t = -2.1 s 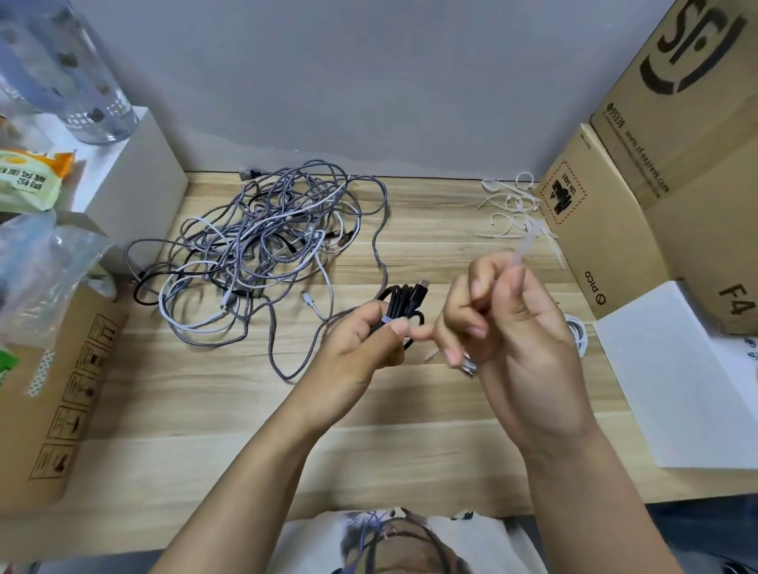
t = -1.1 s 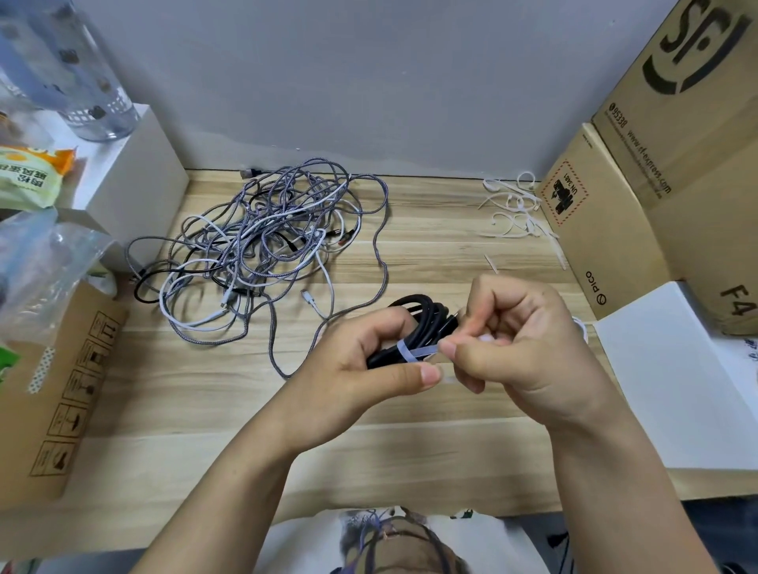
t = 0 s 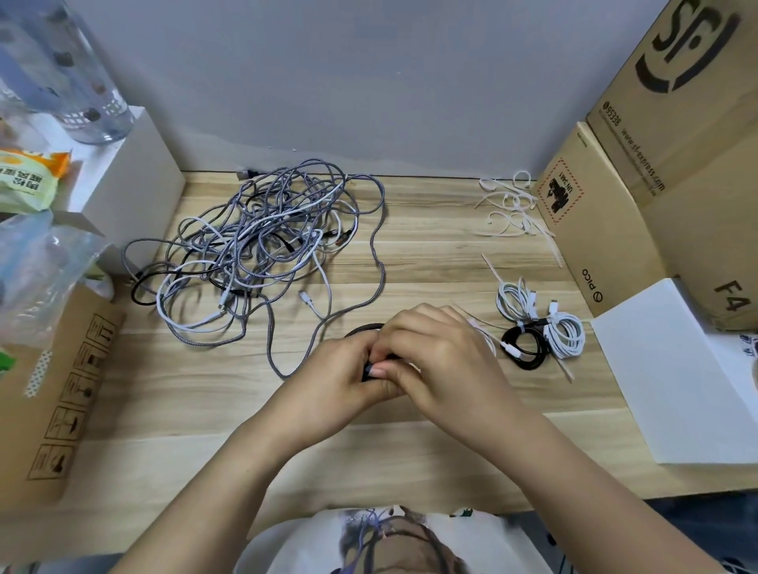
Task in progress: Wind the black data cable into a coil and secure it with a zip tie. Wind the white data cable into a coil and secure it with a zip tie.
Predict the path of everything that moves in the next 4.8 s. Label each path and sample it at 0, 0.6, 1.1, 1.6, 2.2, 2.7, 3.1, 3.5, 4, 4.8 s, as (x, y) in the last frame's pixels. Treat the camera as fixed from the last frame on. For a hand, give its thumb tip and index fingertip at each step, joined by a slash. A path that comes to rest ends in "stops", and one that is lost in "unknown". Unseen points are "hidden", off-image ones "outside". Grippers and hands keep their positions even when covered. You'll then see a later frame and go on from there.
black data cable: (368, 347) (374, 373) (402, 412) (424, 397) (464, 388) (490, 390) (495, 371) (482, 369) stops
translucent white zip tie: (372, 370) (410, 380) (441, 378) (449, 370) (471, 357) (494, 366) (502, 349) (452, 380) stops
white data cable: (314, 259) (314, 259) (314, 259) (314, 259) (314, 259) (314, 259) (314, 259) (314, 259) (322, 283) (339, 229)
left hand: (407, 384)/(388, 374) (398, 370)/(383, 355) (423, 388)/(413, 393) (427, 365)/(413, 367) (462, 383)/(457, 388) (488, 395)/(469, 398) (494, 370)/(468, 363) (436, 335)/(439, 326) (311, 363)/(329, 351) (354, 207)/(364, 202)
right hand: (372, 356)/(374, 356) (391, 330)/(392, 334) (437, 257)/(438, 269) (420, 269)/(413, 272) (448, 388)/(451, 364) (480, 386)/(483, 373) (491, 363)/(496, 349) (458, 327)/(453, 319) (314, 295)/(313, 287) (351, 252)/(366, 274)

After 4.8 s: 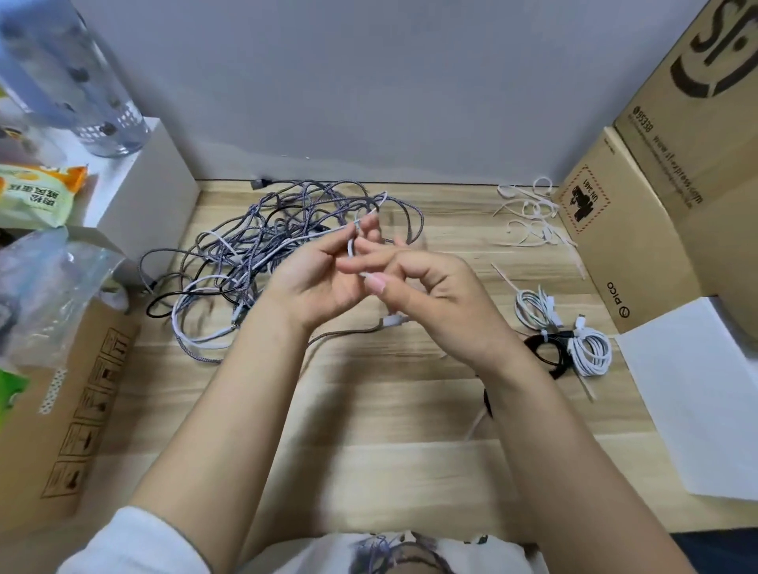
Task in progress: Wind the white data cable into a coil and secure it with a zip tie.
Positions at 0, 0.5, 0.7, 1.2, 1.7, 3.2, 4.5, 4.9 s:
white data cable: (355, 251) (393, 269) (389, 270) (395, 291) (351, 333) (399, 302) (438, 318) (425, 330)
tangled pile of gray cables: (268, 251) (268, 251) (268, 251) (268, 251) (268, 251) (268, 251) (280, 266) (267, 252)
left hand: (370, 227)/(381, 222) (374, 251)/(384, 244) (375, 251)/(384, 244) (321, 255)/(334, 248) (354, 255)/(382, 258) (318, 231)/(321, 241) (374, 335)/(375, 298) (384, 278)/(391, 274)
right hand: (368, 279)/(384, 305) (391, 249)/(417, 236) (368, 272)/(366, 266) (371, 231)/(437, 287) (326, 285)/(346, 309) (359, 253)/(375, 307) (428, 288)/(425, 299) (410, 302)/(409, 313)

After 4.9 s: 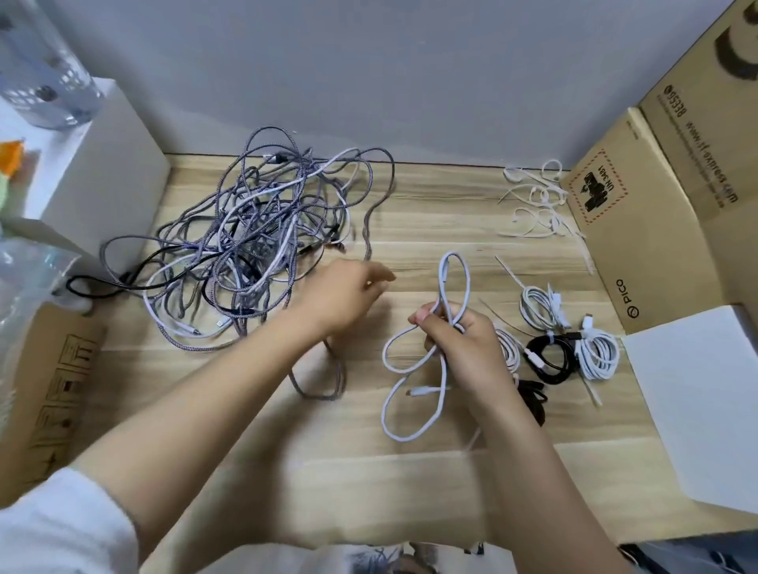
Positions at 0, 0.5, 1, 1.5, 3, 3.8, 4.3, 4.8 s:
white data cable: (432, 346) (390, 377) (402, 400) (431, 429) (458, 453) (418, 362) (431, 304) (375, 297)
left hand: (383, 278)/(390, 272) (340, 306)/(366, 302) (401, 303)/(424, 297) (423, 344)/(395, 356) (420, 353)/(428, 304) (425, 385)/(417, 402) (347, 272)/(360, 307) (278, 240)/(289, 231)
right hand: (415, 312)/(413, 325) (393, 352)/(398, 359) (403, 373)/(385, 368) (449, 349)/(438, 381) (394, 416)/(433, 480) (427, 341)/(427, 385) (411, 391)/(406, 441) (457, 339)/(506, 390)

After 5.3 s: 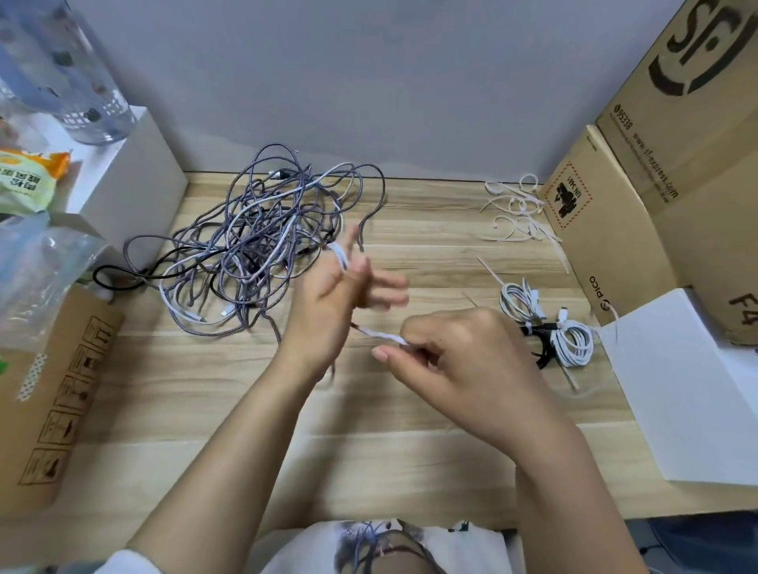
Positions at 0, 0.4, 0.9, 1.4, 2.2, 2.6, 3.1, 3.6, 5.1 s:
white data cable: (370, 329) (385, 345) (372, 269) (389, 343) (376, 306) (401, 378) (439, 324) (472, 339) (446, 313)
left hand: (366, 256)/(362, 229) (399, 301)/(425, 391) (361, 213)/(379, 187) (406, 294)/(404, 397) (391, 260)/(400, 237) (435, 314)/(453, 391) (424, 253)/(473, 258) (457, 294)/(491, 309) (434, 229)/(438, 271)
right hand: (379, 347)/(429, 369) (408, 305)/(414, 309) (383, 317)/(384, 319) (405, 316)/(404, 310) (381, 349)/(385, 360) (419, 346)/(426, 335) (461, 348)/(440, 335) (486, 360)/(474, 359) (432, 234)/(426, 273)

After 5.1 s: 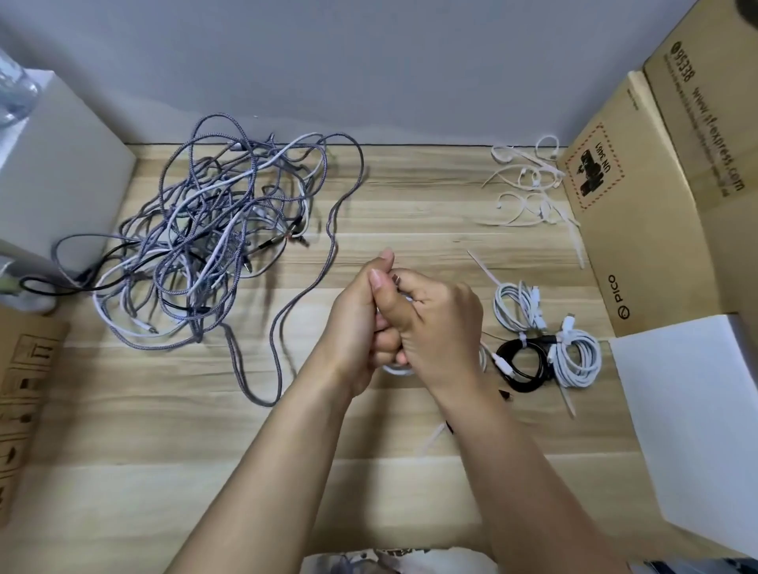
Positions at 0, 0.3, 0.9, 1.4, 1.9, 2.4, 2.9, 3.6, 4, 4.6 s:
white data cable: (397, 367) (389, 319) (414, 243) (403, 244) (392, 281) (389, 355) (381, 380) (360, 372) (362, 393) (386, 401)
translucent white zip tie: hidden hidden (516, 183) (508, 215) (468, 210) (382, 407) (380, 457) (363, 485) outside outside
left hand: (391, 248)/(382, 320) (375, 248)/(381, 298) (394, 213)/(397, 247) (384, 218)/(387, 248) (375, 252)/(375, 289) (390, 362)/(405, 401) (395, 388)/(390, 423) (377, 375)/(365, 413) (385, 392)/(358, 435) (413, 410)/(403, 408)
right hand: (378, 266)/(385, 299) (370, 264)/(381, 295) (425, 145)/(406, 183) (497, 186)/(504, 180) (478, 200)/(469, 183) (397, 359)/(411, 374) (389, 386)/(392, 402) (402, 391)/(410, 383) (400, 388)/(408, 413) (374, 401)/(411, 449)

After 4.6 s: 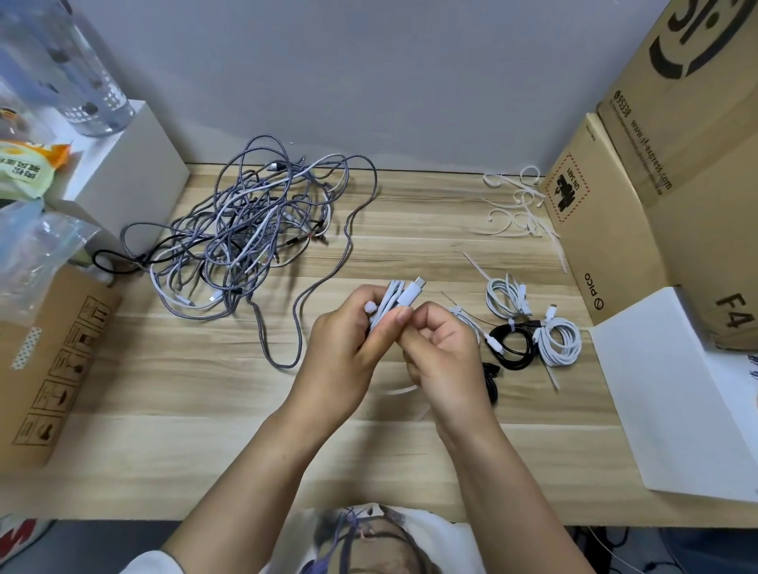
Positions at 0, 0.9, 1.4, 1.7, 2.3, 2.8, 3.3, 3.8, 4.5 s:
white data cable: (394, 301) (370, 289) (389, 296) (396, 291) (398, 296) (387, 324) (412, 379) (418, 387) (439, 390)
translucent white zip tie: (405, 388) (386, 374) (421, 303) (411, 323) (397, 319) (403, 358) (413, 409) (418, 381) (447, 383)
left hand: (414, 303)/(407, 309) (384, 287)/(372, 323) (395, 295)/(393, 338) (408, 291)/(397, 334) (413, 292)/(383, 336) (410, 328)/(389, 338) (424, 386)/(421, 397) (426, 385)/(409, 417) (458, 396)/(424, 418)
right hand: (385, 310)/(412, 340) (365, 359)/(387, 364) (431, 305)/(430, 346) (426, 320)/(435, 362) (414, 321)/(419, 359) (397, 324)/(409, 366) (388, 341)/(393, 351) (425, 291)/(429, 309) (436, 284)/(443, 308)

